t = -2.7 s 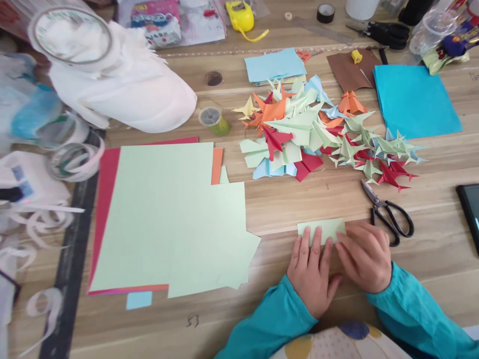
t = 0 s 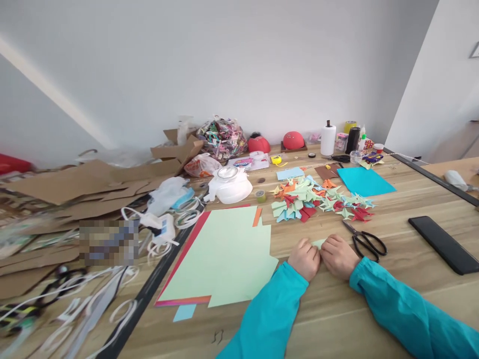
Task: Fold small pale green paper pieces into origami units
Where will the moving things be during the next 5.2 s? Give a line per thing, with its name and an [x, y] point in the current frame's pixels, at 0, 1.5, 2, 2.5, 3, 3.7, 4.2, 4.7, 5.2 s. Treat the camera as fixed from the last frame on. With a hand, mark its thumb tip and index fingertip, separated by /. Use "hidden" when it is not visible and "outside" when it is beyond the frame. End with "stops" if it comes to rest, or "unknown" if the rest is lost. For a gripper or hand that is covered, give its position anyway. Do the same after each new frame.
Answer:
small pale green paper piece: [318, 244] [318, 245] [310, 238] [318, 247] [316, 239] [316, 241] [317, 242] [319, 248] [318, 240]
left hand: [319, 254]/[317, 259] [313, 251]/[316, 249] [305, 246]/[309, 244] [319, 255]/[319, 254] [307, 248]/[308, 247] [317, 252]/[319, 250] [311, 251]/[315, 248] [313, 252]/[317, 248] [305, 248]/[308, 246]
right hand: [322, 255]/[325, 259] [326, 248]/[321, 247] [332, 238]/[329, 238] [324, 252]/[320, 254] [333, 236]/[329, 237] [324, 250]/[318, 251] [331, 241]/[326, 242] [328, 244]/[322, 246] [331, 238]/[327, 238]

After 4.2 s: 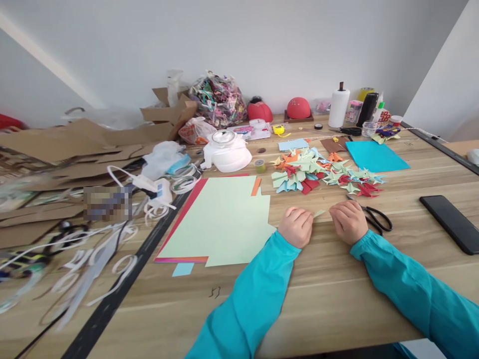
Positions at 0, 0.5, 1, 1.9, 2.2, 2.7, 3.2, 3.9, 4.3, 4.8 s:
left hand: [312, 222]/[316, 219] [314, 224]/[318, 220] [305, 219]/[309, 217] [317, 223]/[322, 219] [308, 219]/[311, 218] [302, 214]/[307, 215] [298, 210]/[303, 211] [306, 210]/[306, 210] [318, 217]/[315, 218] [316, 218]/[312, 211]
right hand: [333, 214]/[328, 214] [330, 217]/[324, 218] [334, 211]/[330, 211] [328, 222]/[320, 222] [333, 214]/[328, 213] [336, 206]/[333, 209] [337, 204]/[338, 208] [333, 210]/[330, 213] [328, 215]/[327, 217] [329, 215]/[328, 213]

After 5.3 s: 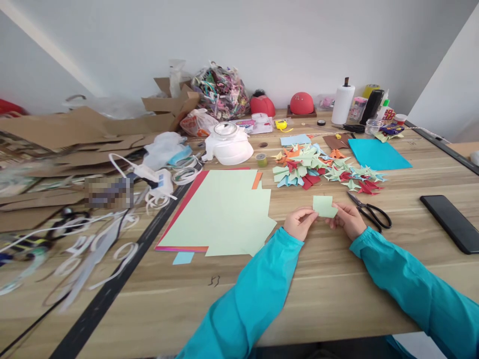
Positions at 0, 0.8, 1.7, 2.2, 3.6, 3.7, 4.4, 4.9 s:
small pale green paper piece: [324, 206] [323, 221] [323, 222] [323, 222] [322, 229] [322, 229] [323, 225] [323, 225]
right hand: [332, 207]/[327, 211] [325, 216]/[324, 214] [325, 215]/[325, 216] [325, 215]/[325, 216] [323, 218]/[325, 222] [323, 219]/[325, 222] [325, 215]/[329, 220] [325, 216]/[329, 220]

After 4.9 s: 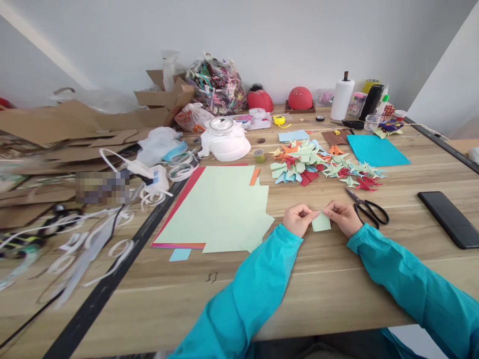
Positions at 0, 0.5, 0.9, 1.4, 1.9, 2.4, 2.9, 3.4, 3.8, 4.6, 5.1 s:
small pale green paper piece: [321, 221] [321, 219] [321, 216] [323, 212] [324, 212] [321, 211] [324, 227] [325, 230] [326, 231] [325, 223] [316, 227]
left hand: [322, 212]/[312, 218] [318, 209]/[312, 218] [318, 211]/[311, 222] [320, 212]/[317, 220] [319, 212]/[313, 224] [315, 209]/[314, 217] [321, 218]/[316, 227] [320, 220]/[316, 228] [319, 222]/[317, 229] [315, 220]/[313, 227] [318, 214]/[317, 220]
right hand: [323, 212]/[326, 216] [324, 210]/[328, 214] [325, 208]/[328, 212] [328, 203]/[331, 210] [329, 202]/[332, 208] [328, 204]/[330, 210] [320, 215]/[323, 219] [320, 215]/[323, 219] [320, 216]/[323, 220] [324, 211]/[327, 215] [319, 219]/[320, 222]

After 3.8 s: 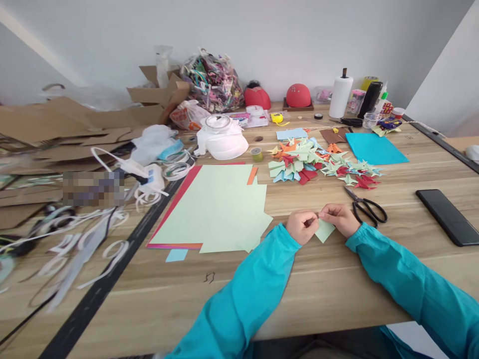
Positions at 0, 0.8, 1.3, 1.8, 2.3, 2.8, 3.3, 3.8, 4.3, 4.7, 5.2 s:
small pale green paper piece: [324, 230] [323, 222] [314, 226] [313, 222] [310, 216] [318, 229] [319, 231] [325, 219] [324, 220] [323, 224] [321, 231]
left hand: [317, 221]/[315, 228] [313, 219]/[312, 226] [316, 213]/[315, 218] [313, 207]/[312, 214] [308, 203]/[307, 209] [318, 216]/[318, 221] [318, 219]/[319, 225] [315, 217]/[315, 223] [314, 219]/[316, 225] [317, 215]/[316, 221] [318, 217]/[316, 225]
right hand: [318, 215]/[322, 219] [322, 209]/[326, 214] [317, 218]/[319, 220] [322, 217]/[324, 220] [321, 210]/[322, 216] [319, 215]/[321, 218] [318, 214]/[321, 220] [326, 203]/[328, 208] [325, 204]/[328, 209] [323, 206]/[327, 212] [319, 217]/[321, 221]

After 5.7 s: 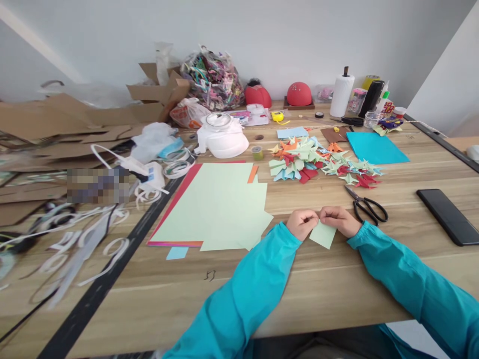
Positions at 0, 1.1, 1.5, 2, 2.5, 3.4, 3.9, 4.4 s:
small pale green paper piece: [323, 233] [316, 221] [319, 214] [319, 207] [320, 201] [318, 202] [316, 207] [318, 210]
left hand: [318, 219]/[317, 225] [315, 209]/[315, 214] [320, 210]/[319, 214] [321, 212]/[317, 212] [323, 214]/[311, 192] [318, 212]/[315, 209] [321, 212]/[317, 210] [317, 210]/[314, 211]
right hand: [320, 220]/[324, 225] [320, 213]/[322, 218] [322, 208]/[323, 214] [324, 204]/[324, 210] [326, 201]/[326, 205] [325, 204]/[323, 204] [318, 218]/[316, 206] [322, 214]/[318, 206]

